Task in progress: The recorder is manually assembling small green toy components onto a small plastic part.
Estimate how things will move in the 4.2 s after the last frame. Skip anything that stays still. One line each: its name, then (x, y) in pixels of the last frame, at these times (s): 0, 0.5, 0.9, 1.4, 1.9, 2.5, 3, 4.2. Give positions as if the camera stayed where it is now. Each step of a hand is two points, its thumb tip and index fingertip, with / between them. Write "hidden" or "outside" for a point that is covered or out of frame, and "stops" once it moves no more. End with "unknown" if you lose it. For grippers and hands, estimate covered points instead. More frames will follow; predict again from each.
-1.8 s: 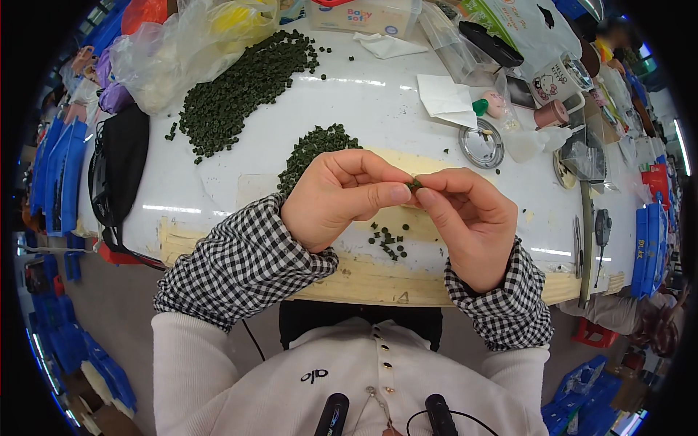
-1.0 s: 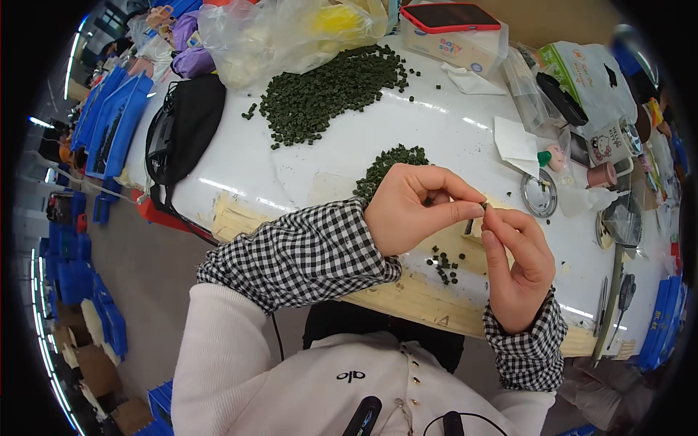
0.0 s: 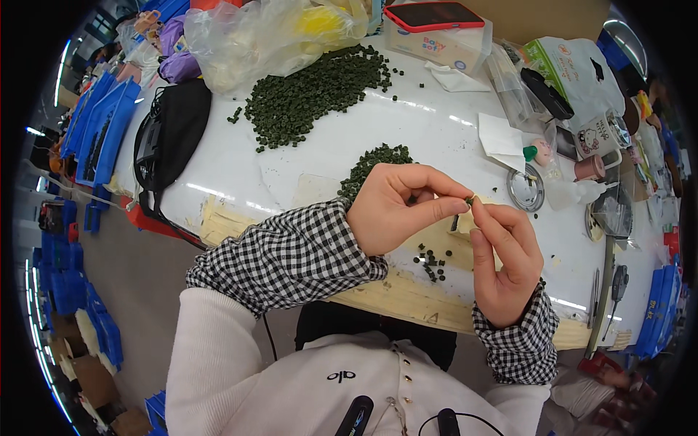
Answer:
small green toy part: (469, 201) (463, 199) (462, 200) (461, 202) (462, 200) (462, 203) (463, 208) (461, 217)
left hand: (451, 209)/(460, 197) (446, 206)/(455, 194) (448, 208)/(459, 193) (440, 210)/(454, 199) (440, 209)/(450, 195) (439, 210)/(450, 197) (444, 215)/(455, 203) (444, 227)/(455, 214)
right hand: (476, 232)/(476, 200) (472, 235)/(473, 203) (472, 235)/(471, 204) (470, 236)/(469, 207) (474, 235)/(470, 203) (472, 235)/(469, 203) (468, 237)/(467, 209) (517, 224)/(525, 221)

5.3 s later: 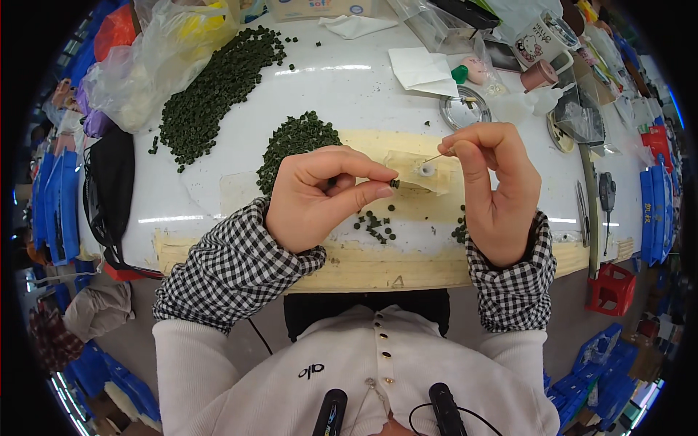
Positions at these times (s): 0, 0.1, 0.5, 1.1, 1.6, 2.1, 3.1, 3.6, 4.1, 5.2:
small green toy part: (395, 183) (393, 179) (383, 163) (383, 167) (378, 222) hidden hidden hidden hidden hidden
small green toy part: hidden hidden hidden hidden hidden hidden hidden (371, 145) (379, 153) (387, 177)
left hand: (377, 199)/(385, 178) (376, 195)/(383, 175) (370, 181)/(373, 162) (367, 184)/(376, 164) (367, 227)/(370, 215) (314, 114)/(325, 97) (330, 115)/(353, 129) (354, 141)/(379, 128) (361, 154)/(382, 140) (372, 179)/(383, 166)
right hand: (456, 147)/(459, 145) (448, 146)/(454, 143) (437, 177)/(427, 149) (409, 199)/(389, 166) (481, 203)/(480, 197) (467, 209)/(470, 204) (485, 178)/(485, 165) (423, 162)/(414, 148) (416, 167)/(410, 152) (414, 172)/(402, 163)

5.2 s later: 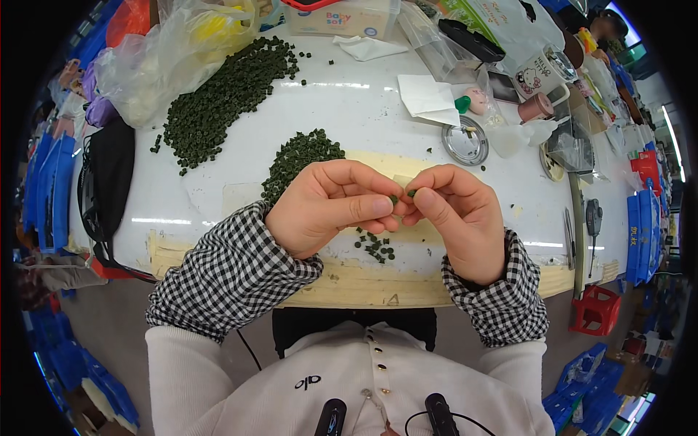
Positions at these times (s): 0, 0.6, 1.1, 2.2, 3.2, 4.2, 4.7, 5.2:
thin metal applicator pin: (428, 187) (428, 187) (428, 187) (428, 187) (428, 187) (427, 211) (424, 210) (431, 189)
small green toy part: (394, 199) (395, 204) (393, 196) (387, 176) (385, 177) (403, 215) (402, 212) (400, 204)
small green toy cap: (412, 193) (403, 196) (398, 194) (389, 176) (387, 177) (404, 215) (404, 212) (402, 204)
left hand: (380, 200)/(391, 188) (378, 202)/(385, 196) (375, 193)/(383, 191) (374, 187)/(378, 168) (372, 189)/(374, 174) (388, 223)/(392, 210) (388, 222)/(392, 208) (384, 214)/(390, 198)
right hand: (420, 197)/(409, 187) (410, 206)/(409, 196) (410, 206)/(406, 192) (406, 206)/(393, 178) (456, 179)/(452, 156) (450, 197)/(444, 193) (436, 203)/(436, 197) (443, 177)/(451, 175)

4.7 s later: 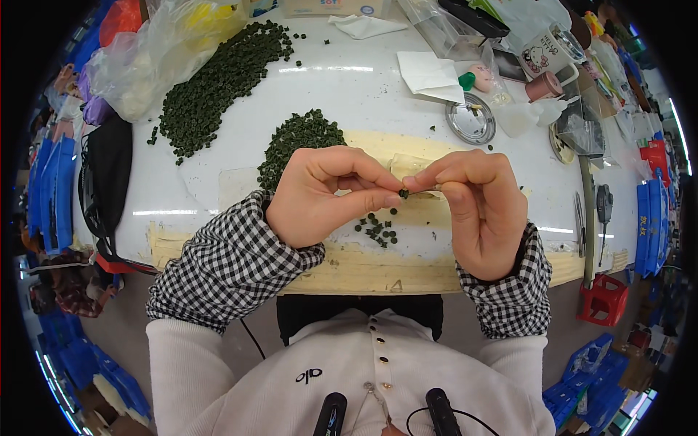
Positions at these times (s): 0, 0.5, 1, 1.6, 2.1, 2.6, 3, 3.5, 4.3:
thin metal applicator pin: (425, 191) (434, 168) stops
small green toy part: (404, 193) (401, 185) (391, 165) (391, 169) (390, 175) hidden hidden hidden hidden
small green toy cap: (406, 193) (403, 185) (394, 164) (393, 168) (392, 174) hidden hidden hidden hidden
handful of green toy parts: hidden hidden hidden hidden hidden hidden (282, 180) (273, 171) (258, 155)
left hand: (388, 204)/(393, 189) (384, 195)/(390, 178) (378, 178)/(381, 161) (376, 179)/(382, 166) (376, 183)/(382, 175) (322, 172)/(314, 148) (309, 198)/(273, 154) (298, 163)/(281, 162) (247, 123)/(263, 134)
right hand: (439, 183)/(439, 176) (447, 156)/(456, 153) (425, 194)/(413, 156) (411, 207)/(394, 168) (442, 180)/(433, 140) (454, 159)/(450, 130) (448, 165)/(439, 138) (441, 167)/(430, 143) (457, 160)/(451, 136)

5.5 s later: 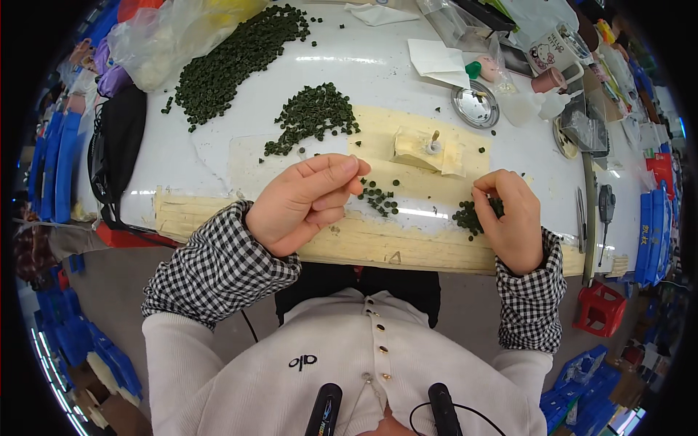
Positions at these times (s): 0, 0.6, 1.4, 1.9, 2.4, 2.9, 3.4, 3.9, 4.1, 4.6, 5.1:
handful of green toy parts: hidden hidden (354, 148) (349, 151) (350, 152) (341, 150) (338, 147) (345, 147) (339, 151) (325, 153) (327, 150)
small green toy part: hidden (397, 126) (405, 155) (407, 156) (407, 154) (405, 146) (398, 149) (406, 155) (409, 152) (401, 141) (399, 145)
small green toy cap: hidden hidden (415, 151) (410, 153) (411, 152) (408, 146) (400, 149) (408, 154) (411, 152) (403, 141) (401, 145)
left hand: (346, 168)/(363, 169) (377, 121)/(401, 121) (389, 162)/(396, 145) (392, 168)/(394, 150) (396, 170)/(396, 151) (389, 168)/(392, 149) (387, 161)/(392, 148) (396, 162)/(402, 151) (395, 168)/(402, 152) (381, 156)/(391, 134) (383, 158)/(391, 140)
right hand: (479, 195)/(484, 190) (449, 147)/(442, 126) (422, 165)/(420, 148) (419, 166)/(418, 152) (419, 164)/(422, 152) (422, 166)/(414, 144) (419, 174)/(406, 150) (419, 167)/(414, 147) (422, 167)/(419, 145) (418, 174)/(406, 142) (416, 176)/(402, 147)

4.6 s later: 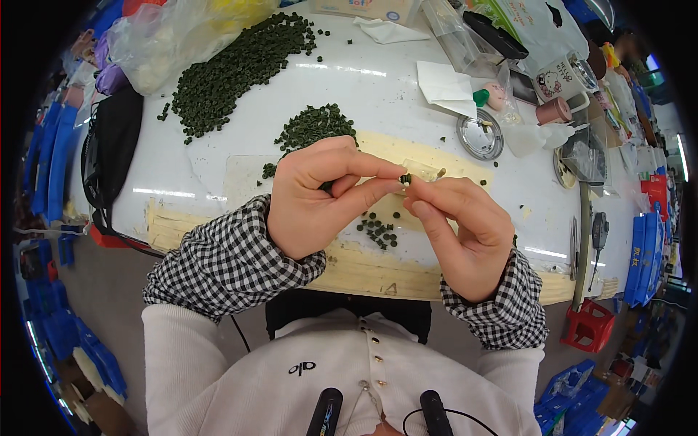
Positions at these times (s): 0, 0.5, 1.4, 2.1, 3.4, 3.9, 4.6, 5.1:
handful of green toy parts: (326, 186) (328, 183) (332, 179) (331, 179) (338, 196) (325, 187) stops
small green toy part: (406, 179) (403, 182) (404, 180) (403, 180) (410, 204) (402, 181) (400, 187) (402, 190)
small green toy cap: (408, 179) (406, 182) (406, 180) (405, 180) (412, 204) (404, 181) (403, 187) (404, 190)
left hand: (384, 191)/(396, 170) (386, 194)/(395, 177) (386, 191)/(396, 173) (387, 195)/(396, 175) (392, 214)/(403, 197) (381, 194)/(392, 174) (383, 197)/(393, 179) (385, 202)/(394, 181)
right hand: (421, 213)/(412, 181) (418, 215)/(408, 186) (418, 213)/(411, 184) (448, 177)/(451, 170) (475, 174)/(475, 172) (441, 209)/(431, 176) (422, 224)/(402, 190) (421, 230)/(405, 194)

